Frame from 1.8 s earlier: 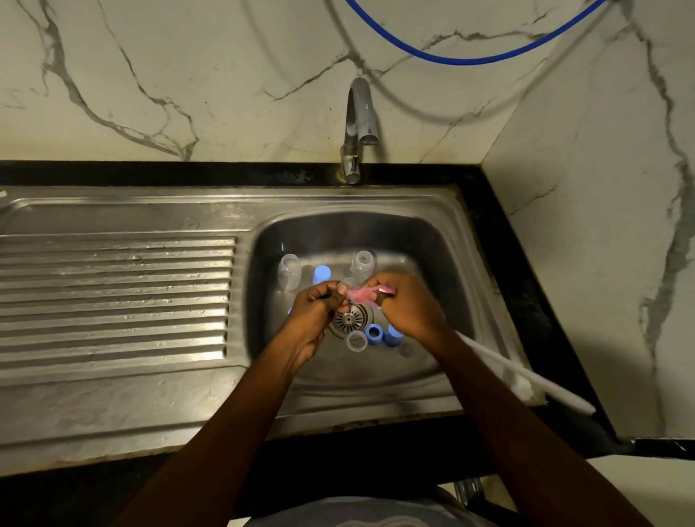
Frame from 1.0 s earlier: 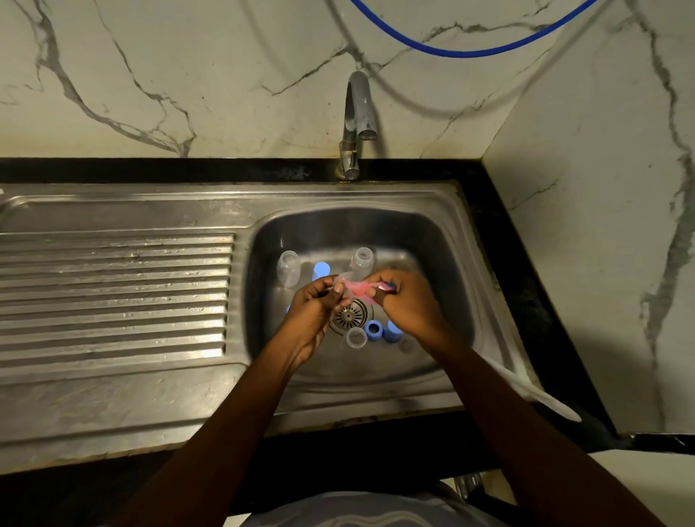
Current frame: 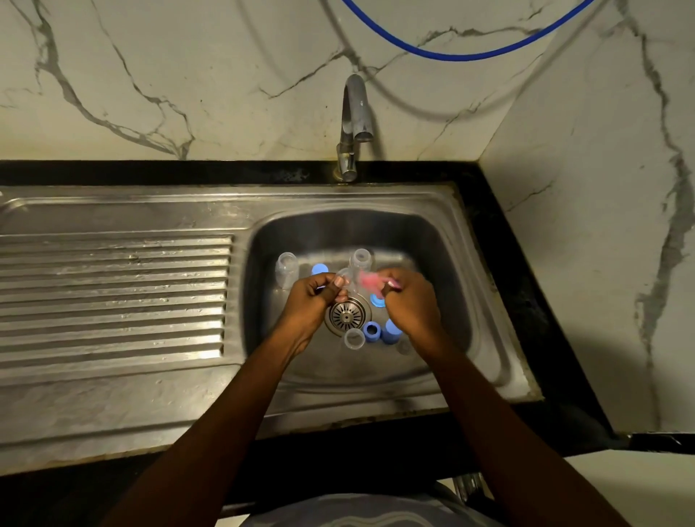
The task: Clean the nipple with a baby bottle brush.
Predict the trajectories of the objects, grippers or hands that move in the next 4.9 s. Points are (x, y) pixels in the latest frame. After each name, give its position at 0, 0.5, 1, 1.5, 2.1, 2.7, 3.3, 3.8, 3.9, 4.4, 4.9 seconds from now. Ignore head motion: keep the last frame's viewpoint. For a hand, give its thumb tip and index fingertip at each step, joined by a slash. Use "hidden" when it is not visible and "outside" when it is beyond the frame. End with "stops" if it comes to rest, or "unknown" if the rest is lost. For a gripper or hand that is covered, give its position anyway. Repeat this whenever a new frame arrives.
pink sponge bottle brush with white handle: (375, 281) (367, 274) (371, 272) (369, 275) (371, 272) (366, 275) (372, 277) (366, 270) (362, 287) (363, 270) (362, 281)
right hand: (370, 277)/(368, 286) (358, 267)/(361, 282) (357, 266)/(369, 288) (361, 269)/(366, 287) (359, 267)/(369, 288) (357, 268)/(360, 284) (362, 267)/(372, 288) (363, 268)/(358, 276) (357, 278)/(362, 294) (357, 262)/(362, 284) (348, 275)/(362, 292)

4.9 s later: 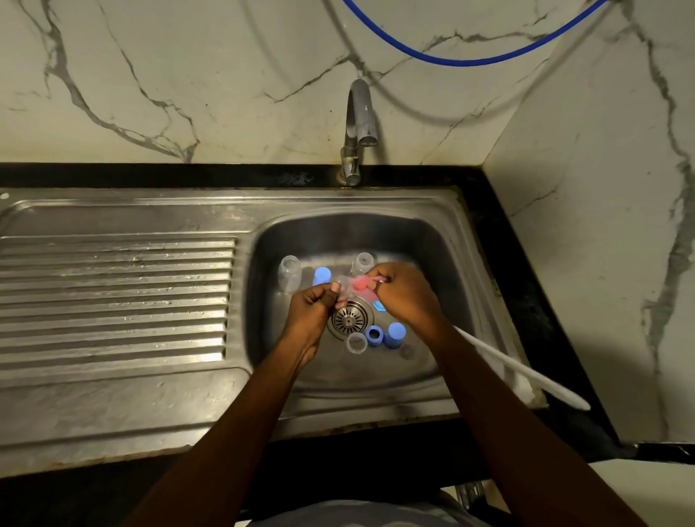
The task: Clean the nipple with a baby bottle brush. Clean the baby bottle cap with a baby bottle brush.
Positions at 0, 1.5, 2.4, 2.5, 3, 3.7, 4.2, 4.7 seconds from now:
pink sponge bottle brush with white handle: (365, 285) (361, 290) (362, 289) (363, 290) (381, 289) (435, 294) (437, 289) (433, 285)
clear silicone bottle nipple: (343, 287) (323, 280) hidden hidden hidden (318, 301) stops
left hand: (339, 285)/(348, 294) (321, 277)/(331, 283) (321, 301)/(314, 289) (317, 298)/(312, 290) (318, 301)/(310, 286) (422, 331)/(413, 313) (406, 297)/(403, 282) (408, 287)/(404, 286)
right hand: (351, 278)/(365, 296) (354, 284)/(357, 295) (355, 285)/(359, 292) (355, 284)/(359, 293) (375, 285)/(379, 296) (432, 282)/(434, 304) (437, 283)/(437, 297) (432, 278)/(430, 291)

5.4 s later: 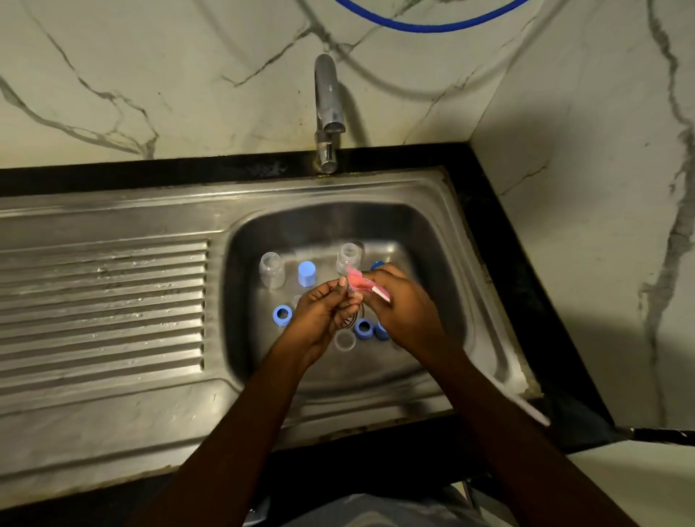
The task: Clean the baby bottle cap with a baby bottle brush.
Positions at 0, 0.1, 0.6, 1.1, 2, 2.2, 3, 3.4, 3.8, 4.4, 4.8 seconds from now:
pink sponge bottle brush with white handle: (364, 283) (360, 283) (349, 283) (338, 292) (356, 289) (349, 277) (367, 265) (358, 267) (356, 278) (357, 271) (355, 265)
clear silicone bottle nipple: (351, 288) (348, 290) (337, 290) (327, 288) (337, 283) (338, 284) (335, 289) (342, 283) (338, 276) (335, 275) (343, 279)
left hand: (347, 285)/(357, 289) (345, 283)/(353, 284) (331, 287)/(338, 292) (325, 289)/(336, 293) (336, 285)/(342, 276) (330, 288)/(331, 279) (328, 290)/(334, 275) (334, 277)/(342, 285) (330, 272)/(338, 285) (326, 274)/(334, 291) (337, 289)/(353, 286)
right hand: (360, 286)/(357, 280) (360, 283)/(362, 286) (348, 287)/(348, 285) (349, 294)/(344, 289) (348, 275)/(347, 284) (342, 273)/(347, 290) (360, 267)/(365, 272) (350, 270)/(351, 277) (348, 274)/(360, 294) (345, 263)/(356, 286) (346, 258)/(351, 282)

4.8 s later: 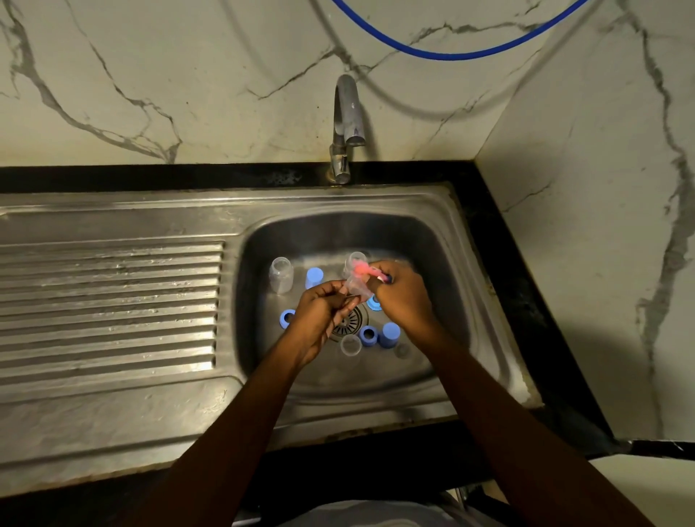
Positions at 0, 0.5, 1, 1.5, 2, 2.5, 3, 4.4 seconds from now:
clear silicone bottle nipple: (354, 285) (347, 279) (341, 278) (347, 277) (345, 282) (352, 284) (349, 277) (355, 281)
left hand: (347, 294)/(363, 291) (341, 273)/(350, 284) (338, 278)/(348, 284) (346, 278)/(351, 284) (344, 285)/(352, 290) (347, 281)/(354, 283) (346, 283)/(353, 283) (350, 284)/(357, 290)

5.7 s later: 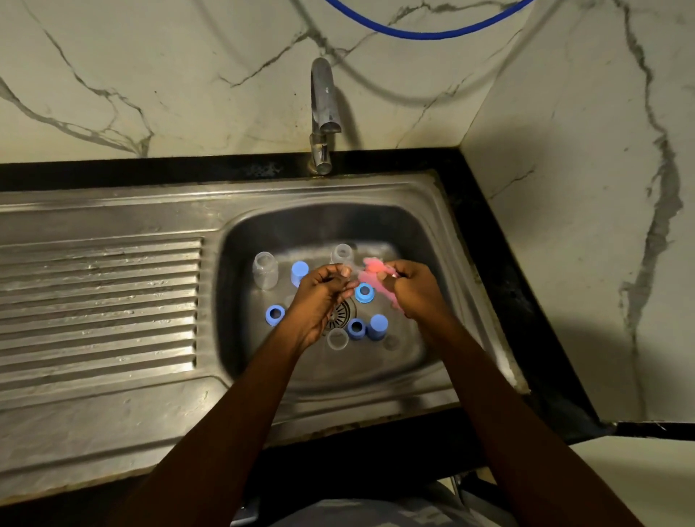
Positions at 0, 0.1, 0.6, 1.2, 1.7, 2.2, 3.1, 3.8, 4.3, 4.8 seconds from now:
pink sponge bottle brush with white handle: (376, 272) (384, 273) (417, 276) (421, 277) (425, 280) (430, 282) (342, 305) (340, 309) (343, 305) (342, 286)
clear silicone bottle nipple: (352, 273) (360, 268) (382, 279) hidden hidden hidden hidden hidden hidden hidden
clear silicone bottle nipple: (390, 343) (390, 343) hidden hidden hidden (391, 294) (325, 309) (307, 298) (310, 293) (321, 299)
left hand: (349, 276)/(352, 273) (356, 272)/(357, 267) (389, 285)/(382, 272) (385, 295)/(387, 282) (395, 345)/(402, 322) (395, 305)/(393, 305) (323, 303)/(333, 307) (315, 299)/(318, 287) (318, 293)/(322, 280) (322, 292)/(330, 293)
right hand: (379, 276)/(377, 285) (387, 276)/(386, 285) (414, 271)/(414, 281) (418, 271)/(417, 282) (420, 271)/(418, 285) (423, 273)/(423, 287) (348, 313)/(343, 309) (324, 285)/(325, 300) (322, 281)/(324, 292) (345, 290)/(331, 282)

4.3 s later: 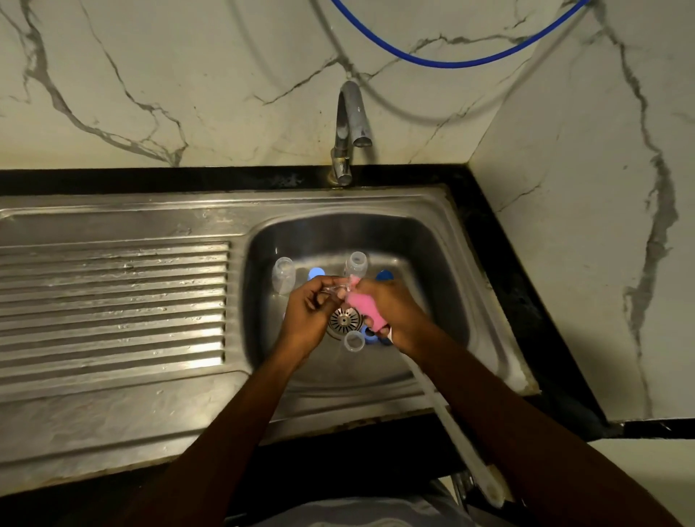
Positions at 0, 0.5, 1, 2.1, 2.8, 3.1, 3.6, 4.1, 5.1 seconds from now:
pink sponge bottle brush with white handle: (366, 305) (366, 287) (365, 289) (377, 298) (369, 283) (371, 280) (371, 272) (370, 269) (372, 266)
clear silicone bottle nipple: (339, 291) (347, 297) (343, 289) (348, 288) (355, 289) (353, 282) (350, 274) stops
left hand: (343, 293)/(347, 281) (347, 292)/(354, 293) (349, 291)/(351, 286) (349, 291)/(349, 273) (348, 286)/(354, 292) (347, 280)/(354, 289) (344, 277)/(349, 283) (346, 277)/(356, 280) (351, 276)/(358, 283)
right hand: (347, 282)/(347, 293) (369, 290)/(356, 283) (361, 294)/(358, 285) (359, 278)/(354, 289) (367, 284)/(361, 284) (365, 277)/(364, 289) (365, 272)/(366, 283) (360, 264)/(365, 280) (368, 263)/(370, 275)

